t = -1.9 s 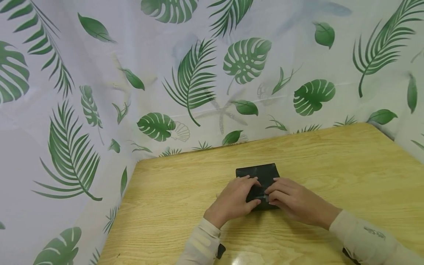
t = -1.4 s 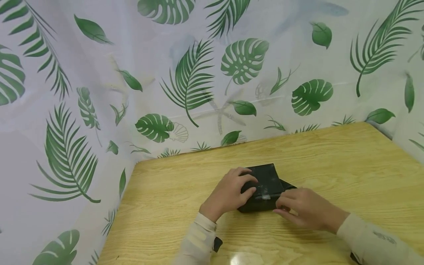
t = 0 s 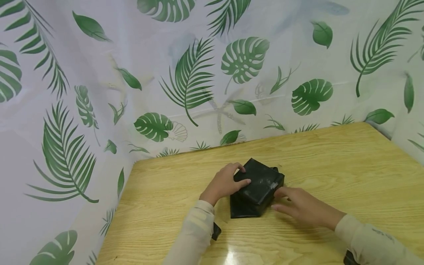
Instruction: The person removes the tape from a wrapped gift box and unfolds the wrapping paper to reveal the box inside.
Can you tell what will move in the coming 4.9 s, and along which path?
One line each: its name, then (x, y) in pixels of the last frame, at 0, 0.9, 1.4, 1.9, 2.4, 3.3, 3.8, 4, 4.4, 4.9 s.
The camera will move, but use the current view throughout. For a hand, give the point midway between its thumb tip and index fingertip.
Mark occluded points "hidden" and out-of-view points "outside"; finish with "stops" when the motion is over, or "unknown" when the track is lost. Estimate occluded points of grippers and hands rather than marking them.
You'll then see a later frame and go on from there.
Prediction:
black wrapping paper: (256, 188) (256, 188) (256, 188) (256, 189) (256, 189) (257, 190) (258, 192) (257, 192) (256, 193) (248, 195)
left hand: (251, 173) (246, 176) (245, 174) (246, 175) (246, 175) (251, 171) (256, 176) (254, 174) (247, 176) (225, 177)
right hand: (273, 195) (271, 177) (275, 174) (275, 174) (274, 176) (269, 166) (258, 164) (255, 165) (253, 164) (259, 178)

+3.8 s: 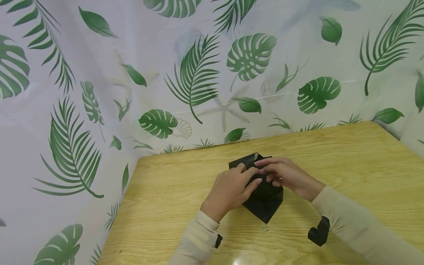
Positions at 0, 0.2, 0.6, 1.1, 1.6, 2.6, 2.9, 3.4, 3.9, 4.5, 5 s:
black wrapping paper: (262, 191) (261, 191) (260, 191) (252, 194) (233, 188) (232, 193) (233, 193) (233, 194) (234, 194) stops
blue gift box: hidden hidden (247, 168) (247, 176) stops
left hand: (260, 174) (258, 173) (251, 174) (229, 175) (207, 184) (217, 191) (229, 190) (233, 192) (238, 186) (238, 187) unknown
right hand: (263, 162) (259, 163) (258, 163) (263, 176) (265, 178) (265, 178) (265, 178) (265, 178) (264, 175) (248, 171) (260, 169)

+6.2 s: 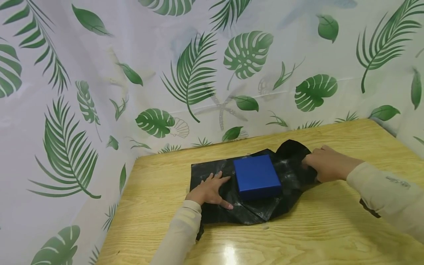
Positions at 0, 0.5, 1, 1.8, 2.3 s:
black wrapping paper: (252, 204) (257, 204) (260, 204) (261, 204) hidden
right hand: (309, 172) (303, 177) (289, 180) (290, 183) unknown

